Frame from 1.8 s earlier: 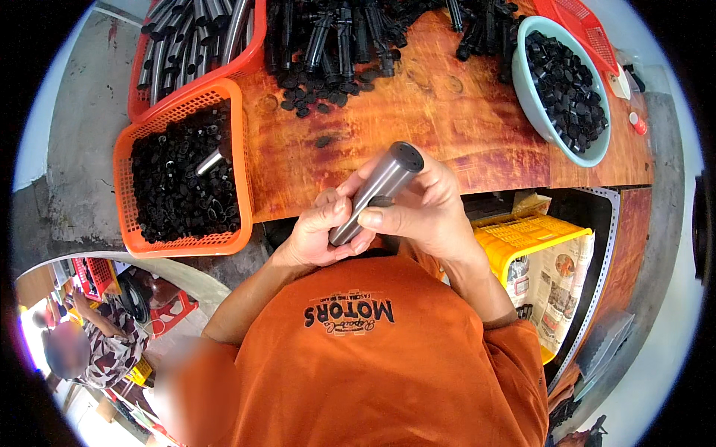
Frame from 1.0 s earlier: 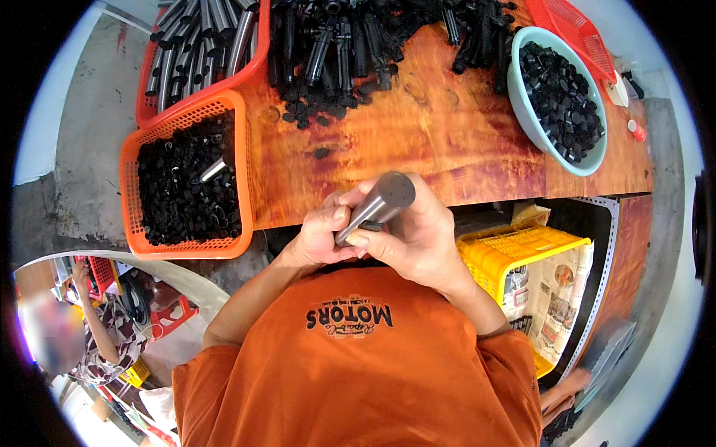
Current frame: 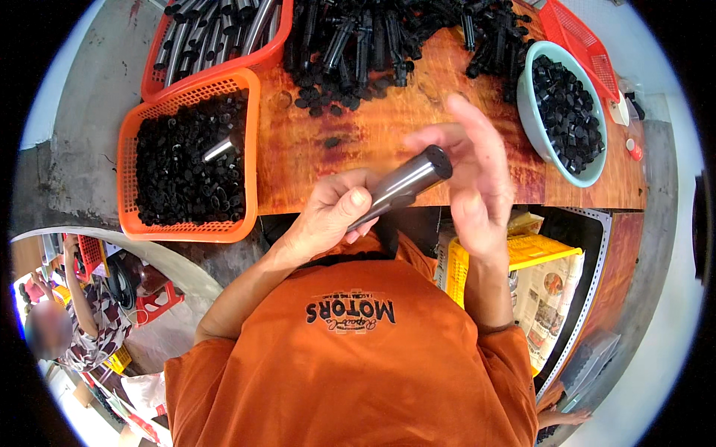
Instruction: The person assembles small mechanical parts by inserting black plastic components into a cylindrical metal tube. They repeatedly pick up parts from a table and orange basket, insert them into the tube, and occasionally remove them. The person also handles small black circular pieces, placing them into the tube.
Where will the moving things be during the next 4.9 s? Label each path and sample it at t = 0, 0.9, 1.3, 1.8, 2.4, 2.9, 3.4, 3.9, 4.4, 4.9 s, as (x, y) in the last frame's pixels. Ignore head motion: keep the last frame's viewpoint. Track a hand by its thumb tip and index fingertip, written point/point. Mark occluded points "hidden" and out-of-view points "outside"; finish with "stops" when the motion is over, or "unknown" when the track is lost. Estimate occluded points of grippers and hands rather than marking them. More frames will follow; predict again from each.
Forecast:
steel tube with black end cap: (396, 189) (421, 180) (418, 182) (430, 198) (425, 209) (421, 217) (406, 189) (300, 152) (269, 146) (253, 116)
left hand: (359, 196)/(390, 197) (397, 201)/(398, 196) (395, 204)/(396, 204) (408, 231)/(413, 208) (400, 258)/(409, 236) (383, 239)/(370, 218) (382, 207)/(359, 200) (339, 189)/(327, 159) (319, 193)/(309, 163) (318, 200)/(325, 179)
right hand: (449, 198)/(436, 111) (509, 35)/(438, 19) (609, 137)/(447, 22) (461, 278)/(387, 68) (418, 349)/(349, 169) (441, 295)/(447, 118) (518, 120)/(451, 83) (326, 162)/(341, 124) (300, 133)/(313, 106) (290, 120)/(300, 98)

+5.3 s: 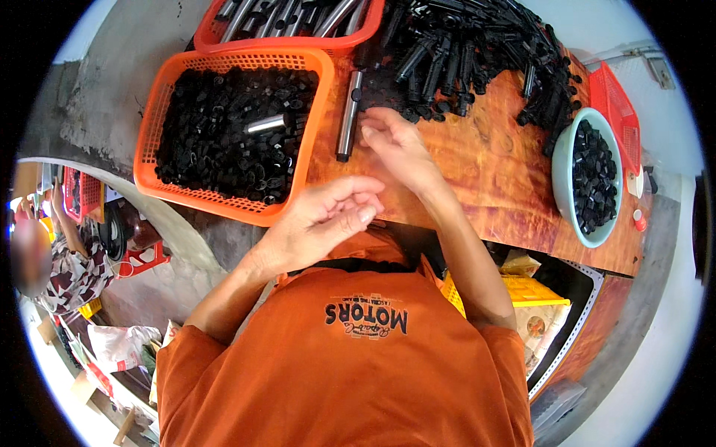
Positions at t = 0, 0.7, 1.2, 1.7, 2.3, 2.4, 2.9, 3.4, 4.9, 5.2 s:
steel tube with oval side hole: hidden hidden hidden outside (394, 99) (418, 131) (427, 178) (403, 202) (382, 190) (379, 176)
long black plastic insert: hidden hidden hidden hidden hidden hidden hidden hidden (504, 115) (503, 140)
left hand: (371, 213)/(381, 191) (299, 6)/(297, 1) outside outside (371, 123)/(368, 96) (387, 149)/(390, 122) (420, 196)/(406, 185) (416, 178)/(414, 196) (385, 162)/(393, 184) (392, 161)/(392, 173)
right hand: (364, 129)/(366, 114) (460, 171)/(455, 160) (453, 175)/(451, 167) (451, 175)/(450, 166) (475, 150)/(462, 136) (481, 134)/(467, 126) (469, 152)/(461, 142) (439, 157)/(435, 157) (509, 128)/(509, 120) (519, 163)/(518, 150)

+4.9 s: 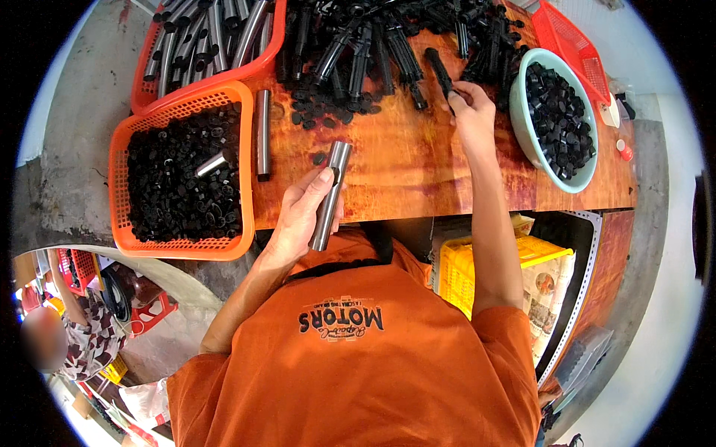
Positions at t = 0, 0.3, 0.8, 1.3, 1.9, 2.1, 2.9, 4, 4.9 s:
steel tube with oval side hole: (330, 196) (320, 184) (336, 180) (330, 179) (341, 176) (337, 170) (337, 152) (338, 147) (337, 155)
long black plastic insert: (444, 82) (446, 108) (399, 176) (400, 139) (416, 162) (407, 170) (398, 196) (389, 190) (385, 201)
left hand: (323, 169)/(342, 186) (326, 166)/(335, 177) (361, 174)/(363, 163) (357, 171)/(359, 160) (363, 180)/(362, 157) (355, 164)/(358, 148) (363, 153)/(366, 134) (354, 145)/(355, 117) (367, 149)/(361, 137)
right hand: (452, 93)/(451, 86) (470, 127)/(465, 114) (447, 169)/(431, 143) (415, 146)/(399, 125) (417, 162)/(406, 150) (405, 180)/(397, 161) (413, 186)/(384, 178) (397, 178)/(374, 199) (390, 190)/(365, 202)

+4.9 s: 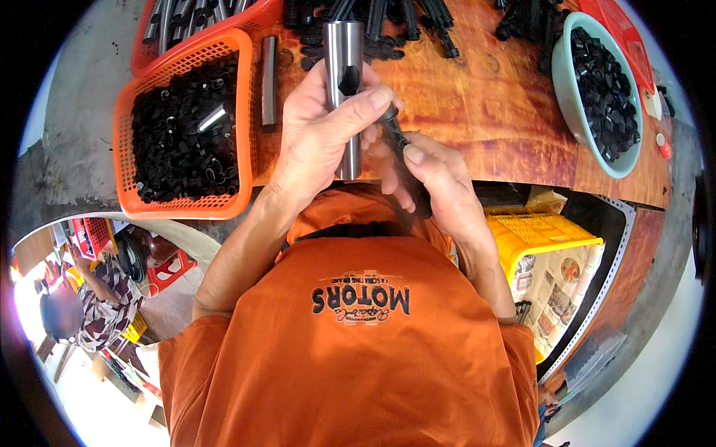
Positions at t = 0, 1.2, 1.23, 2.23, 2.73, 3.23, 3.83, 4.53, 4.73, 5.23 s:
steel tube with oval side hole: (345, 98) (350, 97) (348, 97) (312, 75) (329, 89) (333, 101) (315, 78) (263, 58) (333, 56) (304, 77)
long black plastic insert: (404, 156) (399, 150) (399, 150) (381, 166) (374, 161) (371, 185) (378, 174) (349, 125) (373, 142) (380, 161)
left hand: (381, 91)/(375, 79) (391, 101)/(374, 84) (390, 101)/(373, 85) (241, 31)/(314, 43) (256, 35)/(321, 52) (277, 66)/(342, 92) (257, 42)/(314, 64) (209, 29)/(260, 38) (278, 22)/(326, 49) (220, 43)/(300, 56)
right hand: (410, 144)/(380, 156) (411, 156)/(385, 167) (410, 158)/(387, 169) (396, 180)/(380, 192) (387, 169)/(372, 188) (379, 166)/(362, 190) (453, 236)/(461, 112) (532, 274)/(561, 152) (408, 249)/(493, 98) (367, 171)/(392, 126)

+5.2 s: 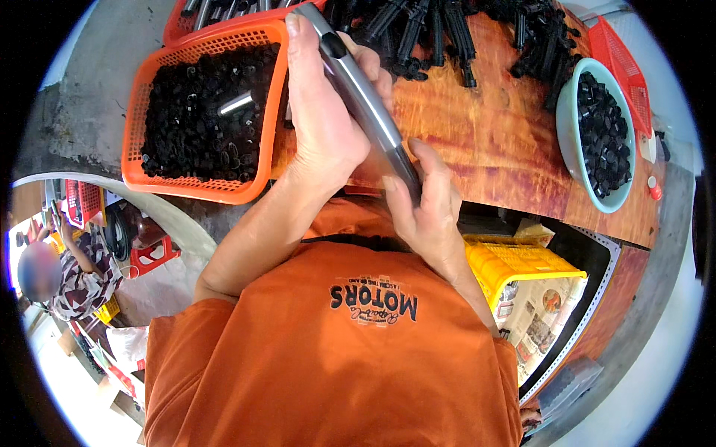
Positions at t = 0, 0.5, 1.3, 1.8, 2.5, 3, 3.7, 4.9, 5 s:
steel tube with oval side hole: (350, 78) (371, 66) (366, 81) (348, 61) (355, 52) (352, 63) (344, 81) (358, 99) (371, 113)
long black plastic insert: (403, 168) (409, 146) (420, 157) (423, 138) (417, 144) (413, 171) (396, 178) (415, 200) (420, 210)
left hand: (280, 27)/(350, 59) (323, 25)/(360, 49) (289, 13)/(350, 39) (279, 5)/(345, 31) outside/(349, 18) (272, 12)/(361, 37) (264, 26)/(344, 48) (251, 34)/(352, 52) (270, 41)/(369, 70)
right hand: (384, 177)/(415, 140) (400, 244)/(493, 104) (420, 159)/(442, 127) (554, 188)/(520, 145) (537, 264)/(584, 142) (447, 166)/(399, 144) (377, 192)/(398, 157) (453, 245)/(480, 132) (460, 269)/(512, 143)

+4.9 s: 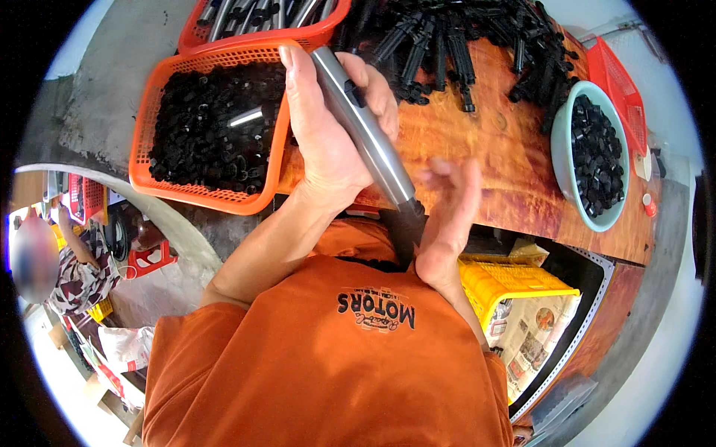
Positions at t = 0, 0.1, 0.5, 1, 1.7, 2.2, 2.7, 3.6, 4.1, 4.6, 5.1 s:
steel tube with oval side hole: (362, 125) (374, 138) (379, 150) (376, 147) (358, 120) (350, 124) (338, 120) (344, 119) (358, 113) (353, 112) (385, 125)
long black plastic insert: (411, 219) (415, 229) (417, 236) (415, 231) (409, 200) (410, 211) (400, 210) (394, 207) (403, 203) (395, 208) hidden
left hand: (267, 58)/(358, 82) (284, 66)/(373, 98) (283, 76)/(384, 122) (282, 75)/(381, 126) (261, 56)/(349, 90) (242, 73)/(349, 107) (234, 68)/(333, 109) (256, 56)/(342, 100) (274, 49)/(358, 87) (281, 60)/(363, 88) (338, 57)/(393, 106)
right hand: (444, 260)/(473, 156) (451, 282)/(502, 166) (441, 304)/(512, 182) (449, 285)/(511, 164) (368, 213)/(407, 179) (378, 224)/(404, 197) (375, 221)/(387, 205) (360, 221)/(394, 195) (359, 213)/(403, 199) (400, 236)/(425, 177) (388, 273)/(457, 146)

